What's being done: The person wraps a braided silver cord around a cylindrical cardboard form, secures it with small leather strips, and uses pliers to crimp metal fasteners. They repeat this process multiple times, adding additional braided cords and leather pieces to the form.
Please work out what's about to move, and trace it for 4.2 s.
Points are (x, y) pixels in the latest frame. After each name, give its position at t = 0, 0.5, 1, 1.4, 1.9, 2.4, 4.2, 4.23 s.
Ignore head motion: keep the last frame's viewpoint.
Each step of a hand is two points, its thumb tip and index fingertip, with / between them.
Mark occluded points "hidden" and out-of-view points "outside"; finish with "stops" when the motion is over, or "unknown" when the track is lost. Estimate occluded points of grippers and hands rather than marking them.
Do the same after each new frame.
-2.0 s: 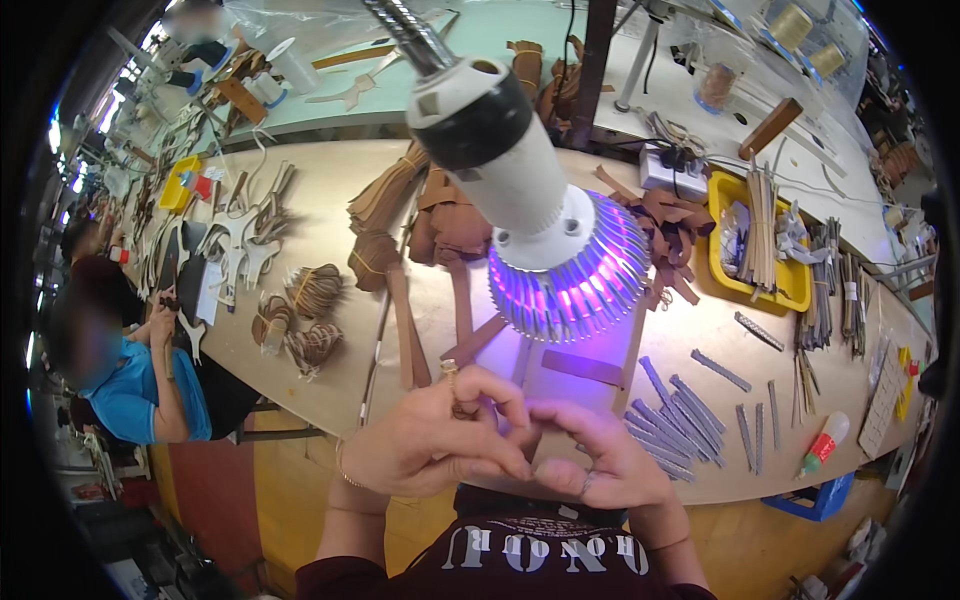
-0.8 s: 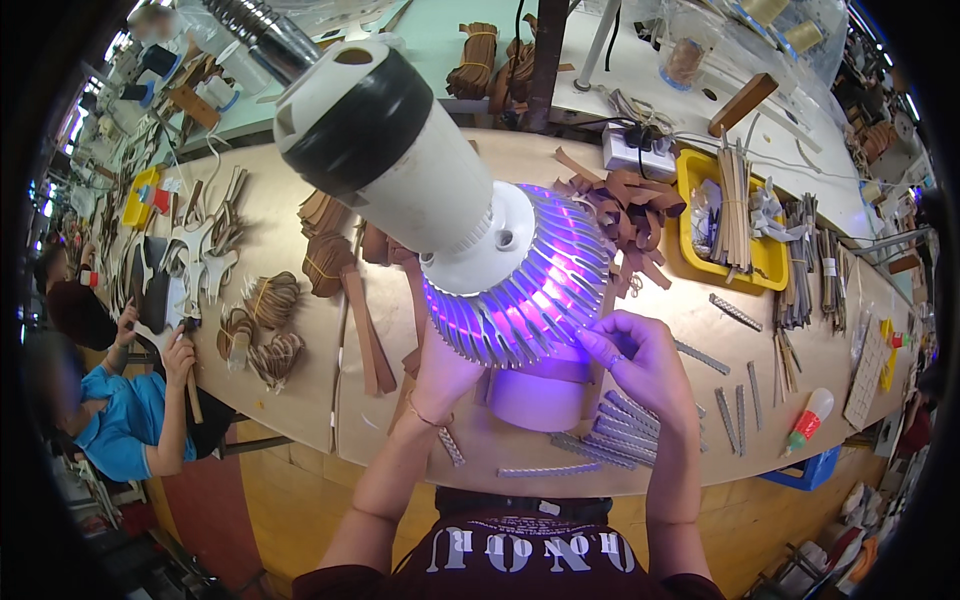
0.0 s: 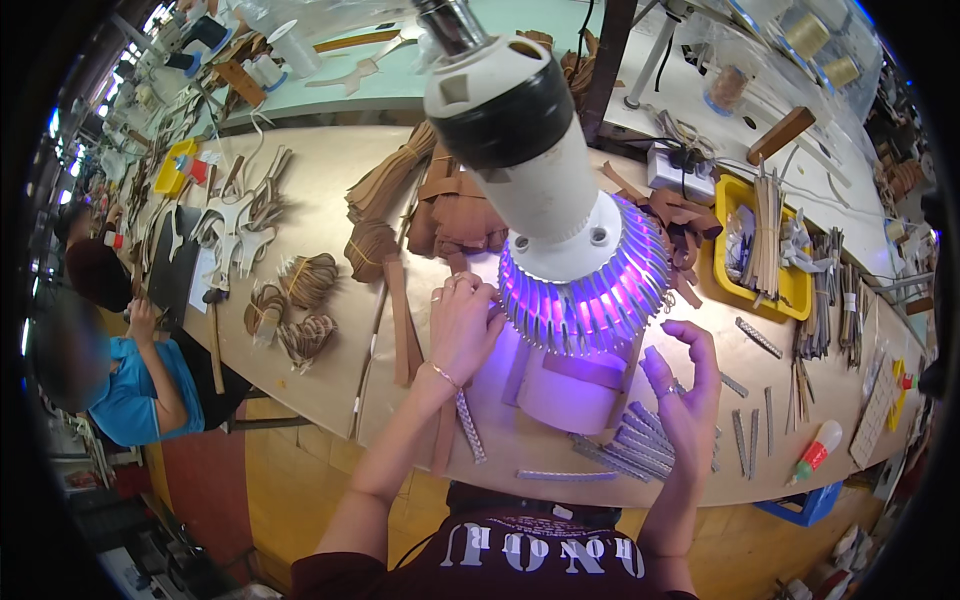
brown leather strip: hidden hidden hidden (607, 343) (607, 343) (607, 343) (584, 356) (583, 356)
brown leather strip: (458, 270) (442, 314) (500, 375) (504, 397) (620, 420) (579, 370) (562, 416) (562, 416)
left hand: (501, 312)/(496, 296) (427, 293)/(423, 291) (472, 420)/(466, 403) (402, 395)/(418, 383) (465, 335)/(456, 299) (545, 331)/(550, 324) (538, 372)/(536, 372) (537, 371)/(536, 371)
right hand: (648, 355)/(670, 334) (596, 400)/(609, 375) (508, 398)/(500, 394) (618, 392)/(593, 410) (637, 441)/(631, 452) (625, 362)/(626, 367) (619, 313)/(623, 290) (619, 313)/(625, 292)

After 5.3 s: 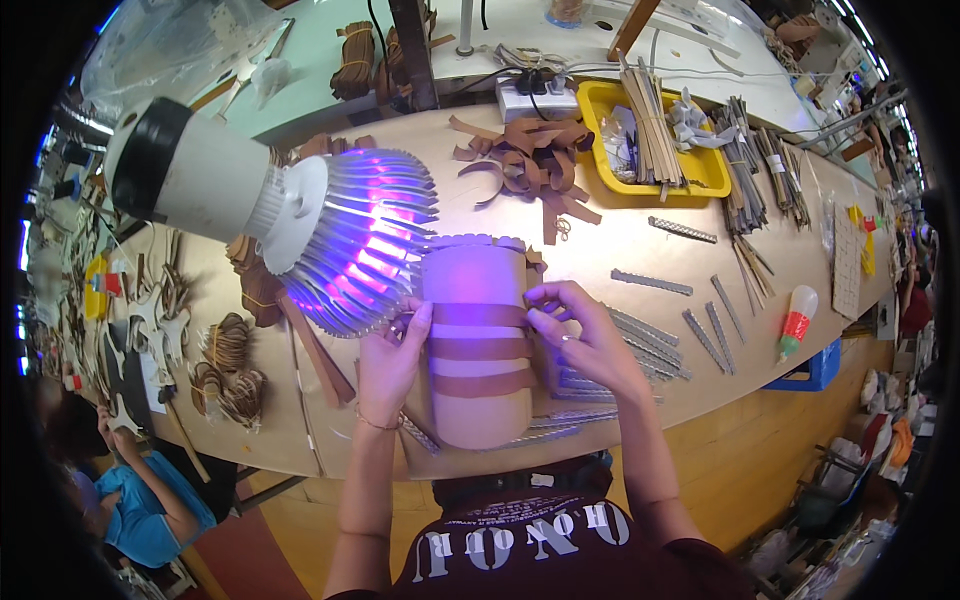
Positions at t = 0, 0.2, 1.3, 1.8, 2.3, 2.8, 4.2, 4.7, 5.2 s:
braided silver cord: (588, 322) (588, 322) (588, 322) (588, 322) (588, 322) (585, 319) hidden (471, 297) (475, 301)
left hand: (424, 307)/(423, 304) (418, 306)/(420, 308) (345, 344)/(353, 325) (323, 372)/(329, 351) (327, 377)/(327, 355) (349, 383)/(347, 369) (439, 324)/(445, 304) (454, 317)/(448, 299) (453, 316)/(449, 305)
right hand: (536, 318)/(535, 303) (518, 317)/(532, 305) (657, 318)/(661, 311) (655, 294)/(664, 272) (667, 315)/(675, 310) (581, 318)/(595, 306) (500, 323)/(505, 296) (494, 312)/(493, 276) (500, 311)/(503, 296)

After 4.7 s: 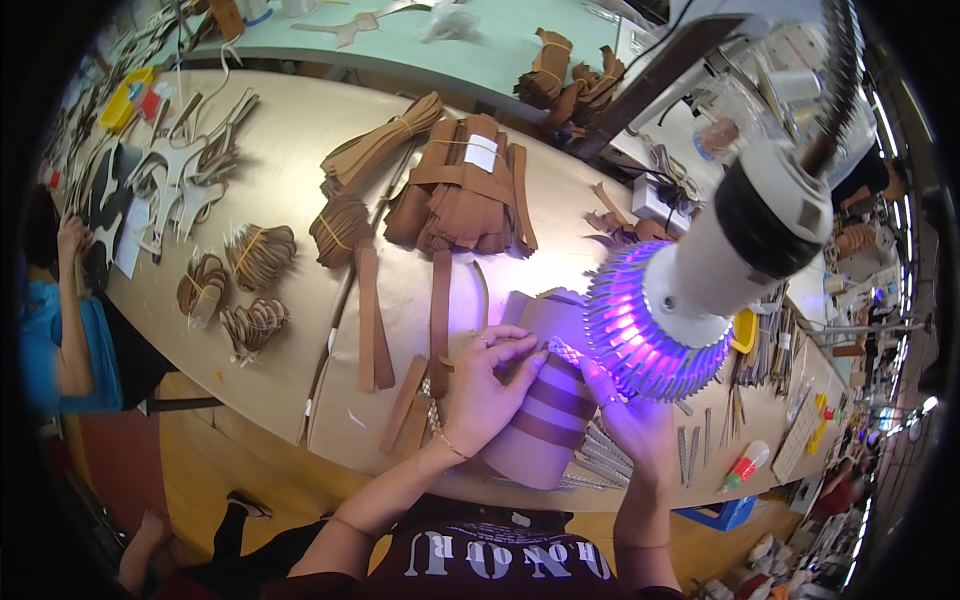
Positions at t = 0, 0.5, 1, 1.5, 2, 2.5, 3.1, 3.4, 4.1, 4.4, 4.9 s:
braided silver cord: (564, 351) (562, 354) (548, 365) (546, 359) (543, 358) (537, 356) hidden hidden hidden hidden (587, 381)
left hand: (537, 360)/(535, 340) (538, 359)/(539, 347) (532, 365)/(529, 331) (523, 360)/(521, 322) (521, 360)/(522, 324) (509, 351)/(512, 317) (522, 344)/(510, 312) (524, 340)/(506, 328) (526, 343)/(519, 340) (524, 384)/(528, 368) (513, 390)/(540, 366)
right hand: (589, 375)/(600, 346) (581, 373)/(586, 361) (574, 386)/(577, 371) (567, 390)/(576, 367) (566, 386)/(574, 364) (559, 381)/(572, 361) (561, 370)/(574, 355) (560, 388)/(573, 358) (559, 393)/(574, 359) (565, 379)/(575, 347) (608, 386)/(616, 401)

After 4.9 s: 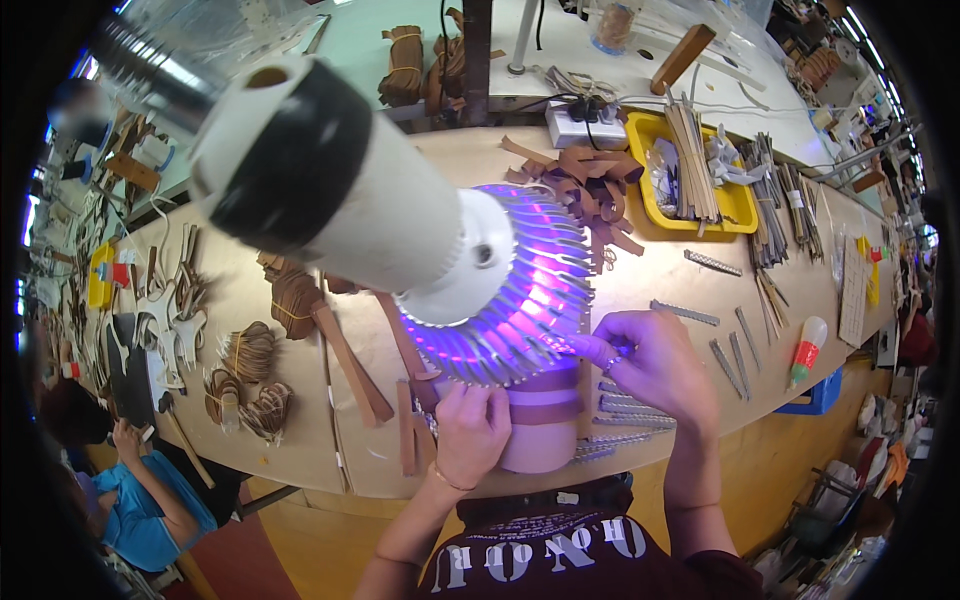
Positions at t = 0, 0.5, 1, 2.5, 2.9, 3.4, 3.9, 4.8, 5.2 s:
brown leather strip: (526, 354) (526, 354) (526, 354) (526, 341) (526, 344) (520, 345) (520, 338) (471, 336) (420, 396)
braided silver cord: (558, 345) (530, 347) (526, 350) (527, 344) (526, 346) (520, 347) (519, 341) (467, 353) (419, 413)
left hand: (490, 381)/(503, 349) (476, 382)/(497, 347) (481, 375)/(488, 344) (549, 410)/(528, 355) (550, 416)/(528, 358) (553, 427)/(526, 359) (553, 424)/(523, 358) (468, 366)/(468, 350) (418, 421)/(418, 409)
right hand: (575, 344)/(601, 354) (565, 354)/(583, 357) (571, 351)/(583, 367) (567, 346)/(581, 356) (562, 345)/(567, 353) (554, 349)/(574, 356) (549, 334)/(570, 348) (622, 378)/(630, 347) (606, 470)/(611, 456)

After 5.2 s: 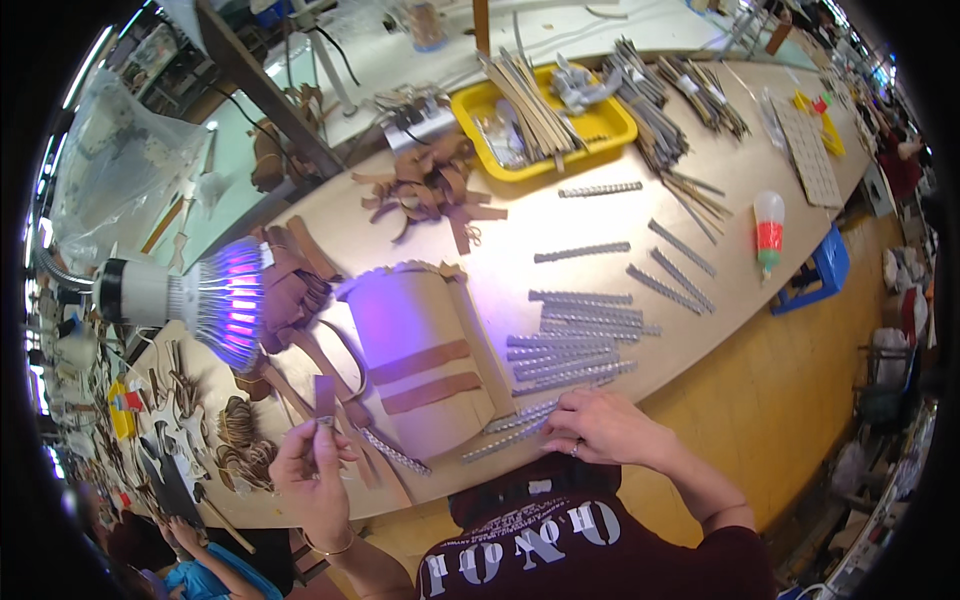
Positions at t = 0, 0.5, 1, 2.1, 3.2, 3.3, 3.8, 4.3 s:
brown leather strip: (324, 411) (341, 407) (333, 350) (380, 272) (406, 273) (406, 272) (334, 332) (327, 477)
braided silver cord: (324, 424) (339, 420) (331, 364) (373, 284) (397, 284) (398, 282) (339, 327) (329, 474)
metal thread snips: hidden hidden hidden (450, 275) (434, 275) (434, 276) (473, 259) (493, 266)
left hand: (322, 430)/(325, 422) (349, 415)/(352, 408) (353, 358)/(364, 346) (398, 288)/(405, 278) (426, 282)/(430, 288) (428, 281)/(430, 287) (380, 320)/(379, 302) (348, 466)/(349, 454)
right hand: (552, 441)/(557, 424) (522, 142)/(523, 133) (547, 147)/(556, 132) (483, 275)/(463, 272) (449, 273)/(452, 312) (452, 272)/(447, 308) (500, 237)/(471, 250) (512, 230)/(491, 240)

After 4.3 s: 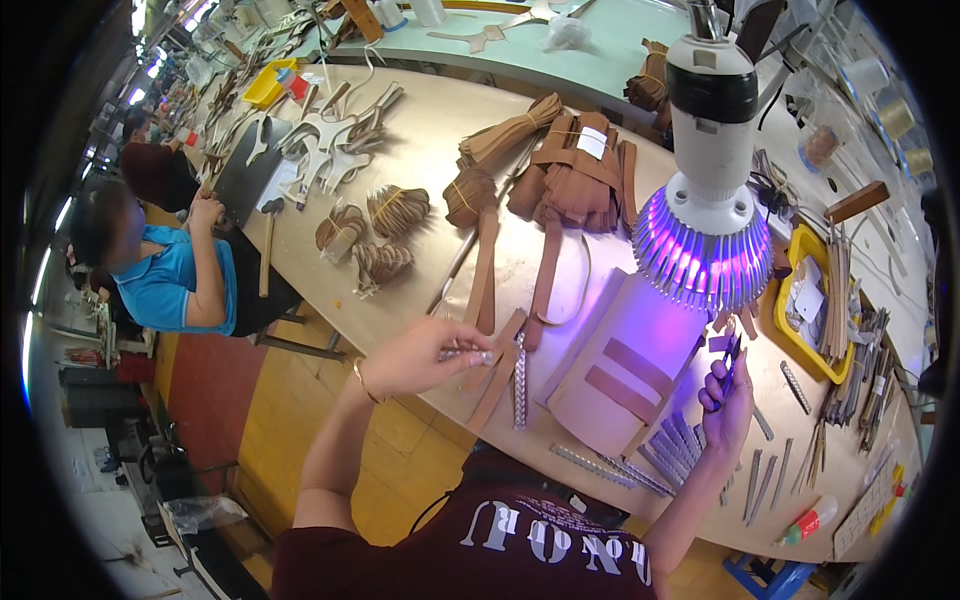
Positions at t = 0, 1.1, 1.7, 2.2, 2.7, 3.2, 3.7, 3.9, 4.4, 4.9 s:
brown leather strip: (461, 355) hidden hidden hidden hidden hidden (496, 345) stops
braided silver cord: (465, 354) hidden hidden hidden hidden hidden (500, 344) stops
braided silver cord: (732, 439) (732, 439) (726, 429) (745, 412) (698, 354) (720, 314) (725, 337) (694, 378) (686, 383) (709, 380)
metal thread snips: (730, 364) (751, 342) (759, 348) stops
left hand: (483, 362)/(489, 352) (550, 309)/(561, 293) (578, 336)/(580, 325) (581, 327)/(580, 325) (594, 330)/(595, 313) (597, 325)/(597, 304) (644, 340)/(642, 337) (649, 371)/(655, 364) (600, 348)/(598, 329) (607, 348)/(608, 330)
right hand: (750, 352)/(728, 336) (739, 352)/(756, 331) (717, 445)/(726, 439) (736, 436)/(741, 435) (686, 370)/(701, 360) (720, 313)/(750, 280) (752, 336)/(814, 347) (689, 387)/(729, 349) (653, 401)/(666, 387) (685, 394)/(702, 381)

